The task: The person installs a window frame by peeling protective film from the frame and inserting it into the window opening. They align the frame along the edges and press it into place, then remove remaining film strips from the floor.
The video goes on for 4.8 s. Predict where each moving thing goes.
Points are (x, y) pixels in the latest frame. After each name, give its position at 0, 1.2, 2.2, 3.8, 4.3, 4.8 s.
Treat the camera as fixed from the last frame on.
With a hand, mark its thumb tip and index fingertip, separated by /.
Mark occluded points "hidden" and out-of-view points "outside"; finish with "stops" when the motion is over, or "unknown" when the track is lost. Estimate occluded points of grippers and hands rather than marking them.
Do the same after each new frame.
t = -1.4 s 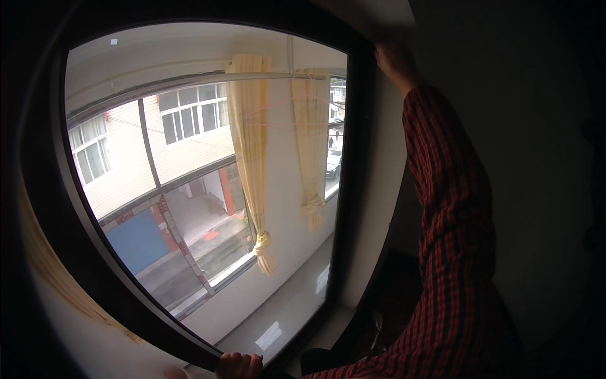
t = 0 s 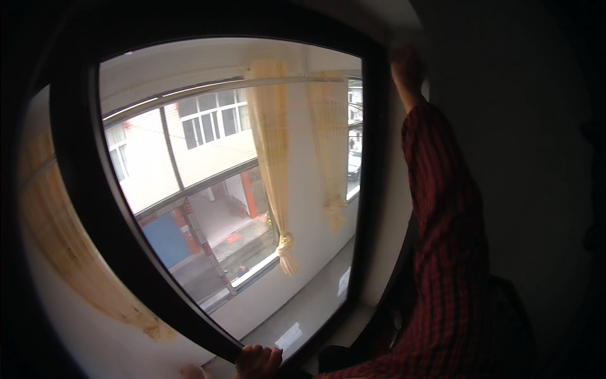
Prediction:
left hand: (281, 357)/(278, 358) (188, 371)/(184, 374) unknown
right hand: (395, 55)/(400, 55) (187, 197)/(183, 185) (183, 232)/(187, 202) (181, 239)/(183, 212) (181, 238)/(182, 214) (182, 239)/(183, 218)

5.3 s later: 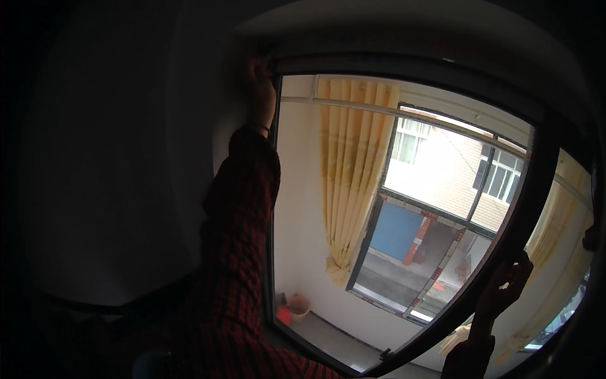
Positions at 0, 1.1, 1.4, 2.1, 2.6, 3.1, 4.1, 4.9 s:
short strip of protective film: hidden (262, 60) (264, 61) (267, 50) (369, 69) hidden hidden hidden
left hand: (263, 63)/(265, 60) (267, 59)/(268, 55) (267, 62)/(267, 61) (276, 52)/(272, 63) (387, 70)/(381, 78) unknown
right hand: (507, 260)/(520, 249) (508, 263)/(520, 253) (509, 265)/(520, 254) (504, 263)/(514, 255) (504, 262)/(512, 254) (527, 259)/(518, 254) unknown

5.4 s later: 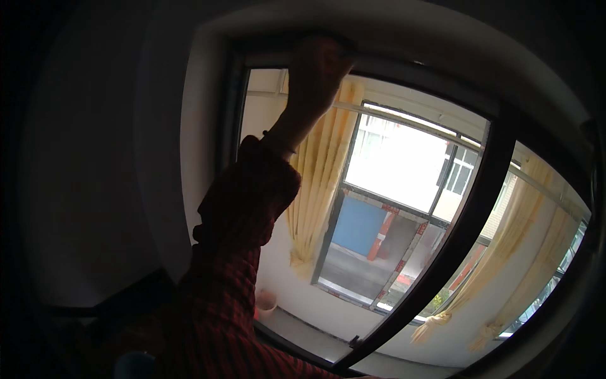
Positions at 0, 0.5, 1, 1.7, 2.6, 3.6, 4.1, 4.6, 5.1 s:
long strip of protective film: (431, 52) (436, 54) (434, 53) (403, 40) (499, 85) hidden hidden hidden hidden
left hand: (356, 59)/(340, 56) (356, 42)/(347, 44) (365, 37)/(354, 25) (372, 28)/(363, 25) (441, 119)/(444, 81) (548, 180)/(552, 139) (543, 179)/(550, 130) (542, 182)/(551, 135) (544, 207)/(558, 163)
right hand: outside (454, 371)/(450, 373) (422, 113)/(431, 107) (379, 52)/(383, 45) (520, 114)/(530, 96) unknown

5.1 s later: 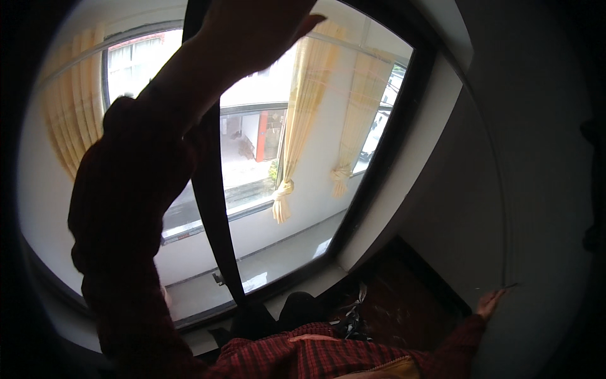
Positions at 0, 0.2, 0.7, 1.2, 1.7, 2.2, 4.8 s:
long strip of protective film: (490, 147) (472, 154) (430, 159) (425, 143) (426, 160) (421, 185) (352, 302)
left hand: (322, 20)/outside (258, 131)/(297, 78) (226, 233)/(224, 210) (217, 231)/(227, 214) stops
right hand: (502, 291)/(500, 290) (452, 311)/(451, 318) (476, 105)/(477, 102) (452, 42)/(458, 48) (447, 46)/(450, 53) (457, 105)/(452, 118) (412, 289)/(421, 276)

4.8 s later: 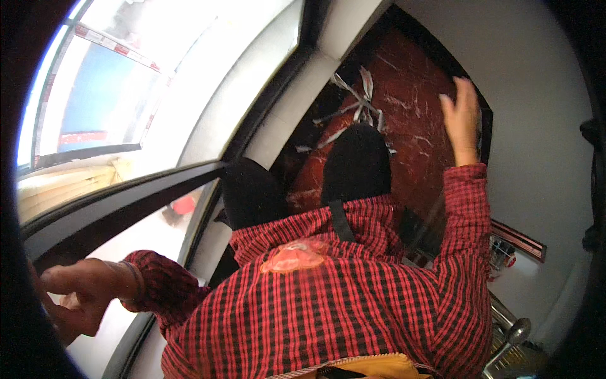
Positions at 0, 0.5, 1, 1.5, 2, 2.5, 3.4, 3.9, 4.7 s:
right hand: (439, 98)/(453, 81) (441, 124)/(447, 105) (377, 116)/(377, 97) (216, 204)/(213, 200) (126, 194)/(107, 180) (107, 198)/(97, 182) (102, 198)/(92, 180) (104, 198)/(93, 180) (108, 192)/(97, 176)

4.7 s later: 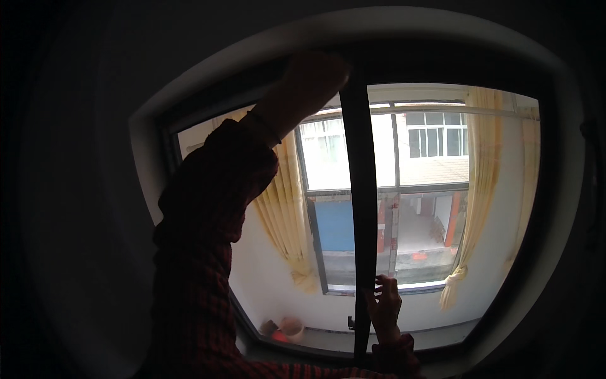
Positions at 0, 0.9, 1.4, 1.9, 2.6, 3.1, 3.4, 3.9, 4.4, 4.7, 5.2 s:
dark-framed sliding window sash: (453, 210) (460, 213) (479, 213) (480, 214) (481, 219) (483, 219) (484, 218) (484, 208) (475, 215) stops
left hand: (332, 74)/(330, 77) (328, 73)/(320, 72) (365, 73)/(357, 71) (376, 78)/(364, 67) (333, 58)/(329, 55) (328, 61)/(337, 62) (334, 75)/(326, 71) (222, 107)/(216, 108) (237, 191)/(224, 207) (340, 124)/(333, 115) (370, 72)/(365, 66)
right hand: (366, 288)/(377, 279) (355, 295)/(376, 286) (378, 293)/(398, 285) (387, 296)/(406, 286) (388, 295)/(407, 286) (390, 296)/(410, 284) (391, 296)/(410, 286) (392, 298)/(409, 288) (439, 244)/(451, 241) (402, 79)/(401, 64) (399, 62)/(394, 57)

